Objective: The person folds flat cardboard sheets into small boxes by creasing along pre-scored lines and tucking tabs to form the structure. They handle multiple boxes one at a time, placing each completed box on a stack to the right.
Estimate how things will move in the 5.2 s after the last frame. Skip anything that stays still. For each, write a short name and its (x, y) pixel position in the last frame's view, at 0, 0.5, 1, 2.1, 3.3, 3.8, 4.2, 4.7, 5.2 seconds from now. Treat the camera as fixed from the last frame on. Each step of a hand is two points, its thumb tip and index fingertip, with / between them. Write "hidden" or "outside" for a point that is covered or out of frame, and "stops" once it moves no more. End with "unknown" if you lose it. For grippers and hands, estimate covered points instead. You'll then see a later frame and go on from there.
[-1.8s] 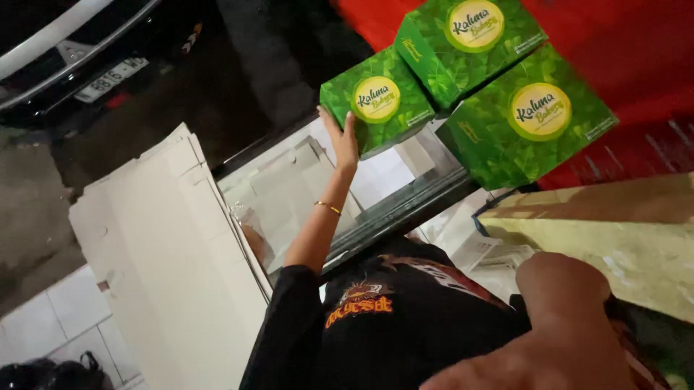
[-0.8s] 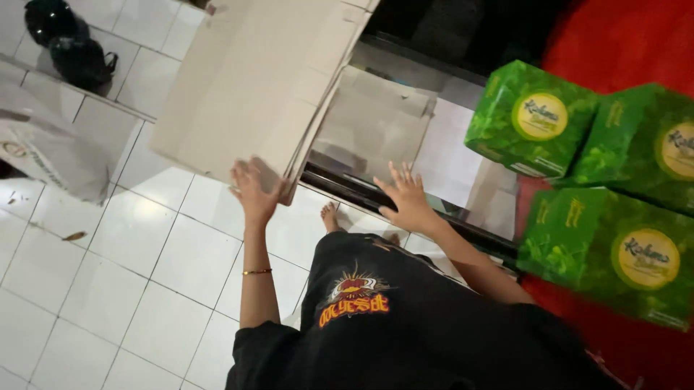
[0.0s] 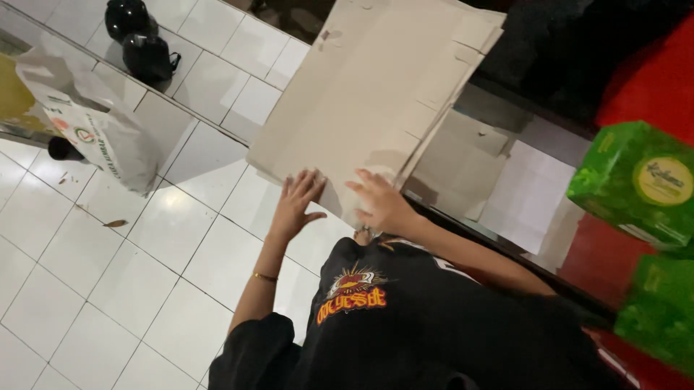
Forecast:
foldable green-printed cardboard box sheet: (374, 97) (358, 100) (354, 91) (530, 162) (478, 139) (489, 167) (472, 205) stops
left hand: (326, 217)/(322, 179) (299, 209)/(304, 163) (307, 153)/(306, 147) (404, 104)/(445, 106) (427, 218)/(451, 200) (451, 224)/(451, 217) (469, 185)/(466, 177) (467, 185)/(456, 176) (458, 191)/(466, 177)
right hand: (355, 212)/(348, 182) (318, 213)/(317, 190) (357, 168)/(356, 163) outside (449, 231)/(462, 204) (476, 241)/(480, 225) (436, 238)/(450, 214) (425, 251)/(438, 217) (432, 252)/(435, 215)

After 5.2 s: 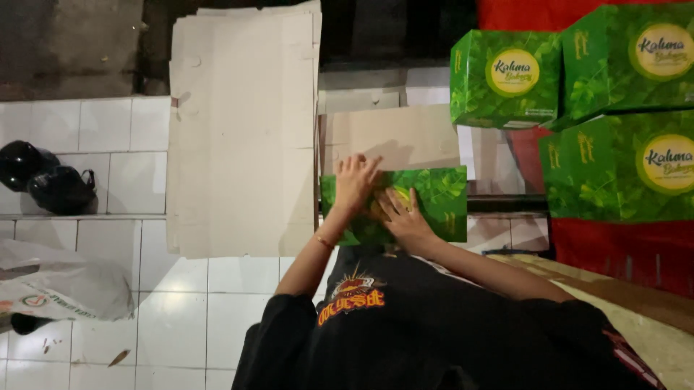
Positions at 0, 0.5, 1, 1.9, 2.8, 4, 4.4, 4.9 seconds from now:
foldable green-printed cardboard box sheet: (393, 179) (391, 183) (342, 125) (369, 133) (404, 172) (356, 131) (370, 123) (398, 174)
left hand: (379, 177)/(379, 161) (376, 285)/(405, 249) (358, 312)/(377, 288) (380, 191)/(366, 157) (397, 196)/(412, 196) (333, 193)/(335, 172) (339, 172)/(346, 171) (389, 243)/(383, 231)
right hand: (387, 241)/(371, 207) (397, 241)/(382, 211) (406, 183)/(379, 176) (376, 197)/(361, 172) (402, 224)/(402, 204) (375, 215)/(373, 177) (370, 223)/(366, 187) (440, 204)/(434, 176)

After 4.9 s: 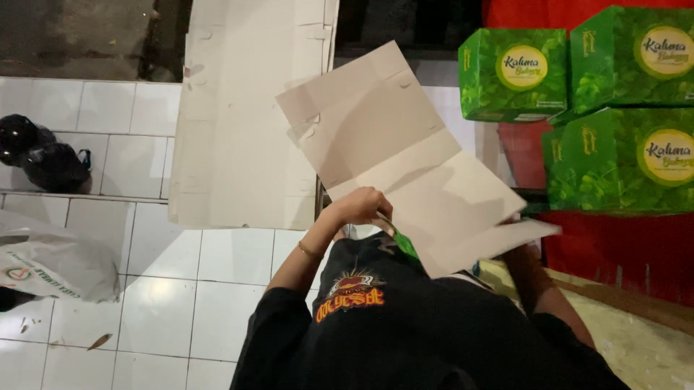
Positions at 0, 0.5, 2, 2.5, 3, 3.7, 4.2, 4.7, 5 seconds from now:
foldable green-printed cardboard box sheet: (403, 168) (389, 155) (388, 98) (381, 104) (380, 107) (384, 116) stops
left hand: (392, 235)/(386, 224) (398, 237)/(388, 217) (363, 127)/(350, 125) (370, 138)/(358, 113) (378, 143)/(368, 119) (345, 208)/(372, 216) (373, 204)/(380, 211) (373, 206)/(375, 211) (342, 196)/(337, 193)
right hand: (443, 200)/(438, 173) (467, 200)/(460, 178) (422, 130)/(426, 134) (398, 146)/(412, 112) (390, 147)/(402, 108) (455, 205)/(445, 215) (444, 202)/(438, 196) (441, 195)/(449, 190) (455, 191)/(454, 179)

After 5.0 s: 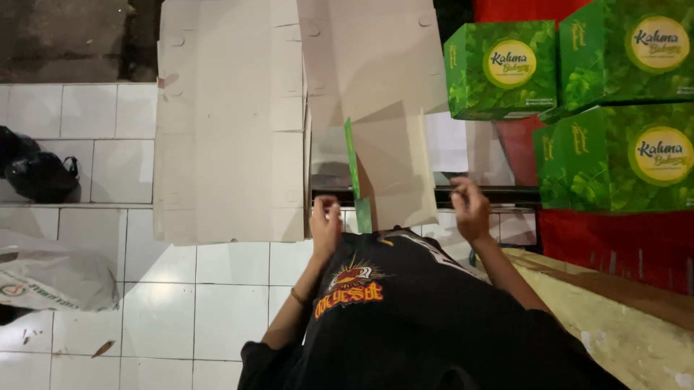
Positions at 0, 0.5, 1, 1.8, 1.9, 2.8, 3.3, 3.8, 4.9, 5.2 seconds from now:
foldable green-printed cardboard box sheet: (382, 117) (381, 114) (385, 104) (383, 115) (380, 120) (377, 122) (378, 122) (389, 120) (377, 99) (378, 99)
left hand: (339, 202)/(334, 199) (345, 122)/(332, 109) (376, 117)/(355, 106) (346, 110)/(346, 100) (344, 120)/(344, 107) (374, 142)/(347, 120) (353, 176)/(333, 156) (348, 184)/(348, 188) (368, 190)/(366, 195) (364, 186)/(366, 191)
right hand: (453, 195)/(452, 183) (427, 149)/(425, 126) (430, 144)/(425, 124) (418, 136)/(415, 128) (420, 139)/(420, 128) (382, 148)/(397, 122) (410, 166)/(420, 134) (375, 232)/(376, 205) (375, 199)/(380, 199) (374, 210)/(379, 196)

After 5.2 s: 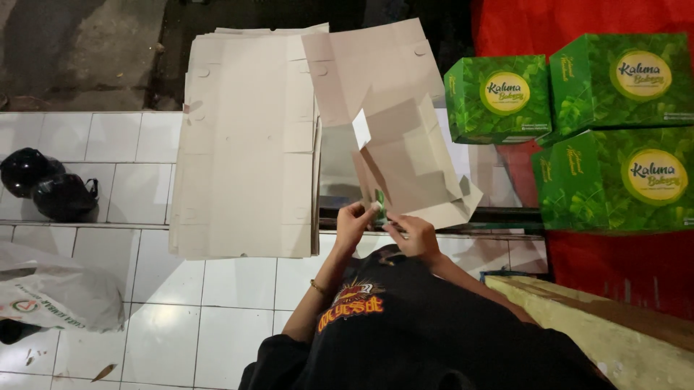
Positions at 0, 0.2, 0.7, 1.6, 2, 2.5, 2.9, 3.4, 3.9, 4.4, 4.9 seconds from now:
left hand: (375, 206)/(377, 211) (378, 215)/(377, 223) (373, 211)/(378, 220) (365, 218)/(359, 222) (359, 214)/(354, 220) (355, 210)/(346, 204) (410, 235)/(403, 215) (392, 223)/(382, 231) (402, 226)/(393, 222) (392, 230)/(398, 205) (393, 232)/(401, 204)
right hand: (385, 229)/(390, 215) (386, 224)/(387, 212) (385, 219)/(384, 214) (371, 216)/(369, 217) (363, 215)/(368, 212) (409, 198)/(417, 172) (419, 195)/(422, 198) (428, 206)/(432, 214) (408, 213)/(405, 221) stops

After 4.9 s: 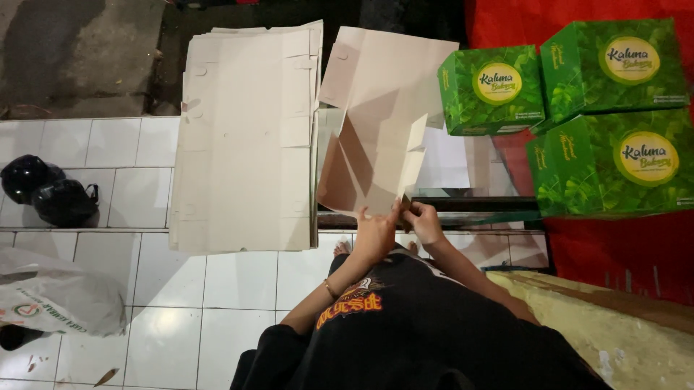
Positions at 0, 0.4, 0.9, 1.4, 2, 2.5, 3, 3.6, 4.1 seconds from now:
green Kaluna Bakery box: (491, 89) (491, 89) (491, 89) (491, 89) (501, 92) (490, 83) (498, 102) stops
foldable green-printed cardboard box sheet: (380, 125) (380, 126) (378, 118) (373, 111) (344, 124) (309, 124) (337, 141) (353, 77) (383, 104)
left hand: (388, 227)/(396, 199) (403, 225)/(398, 199) (389, 196)/(383, 196) (352, 165)/(345, 163) (310, 174)/(310, 174) (266, 179)/(272, 182) (256, 184)/(269, 162) (224, 104)/(233, 87) (339, 133)/(353, 107)
right hand: (401, 213)/(400, 216) (405, 209)/(397, 208) (415, 170)/(416, 160) (442, 122)/(447, 118) (456, 133)/(452, 132) (453, 118)/(479, 82) (416, 163)/(447, 111) (398, 109)/(408, 74) (405, 84)/(402, 79)

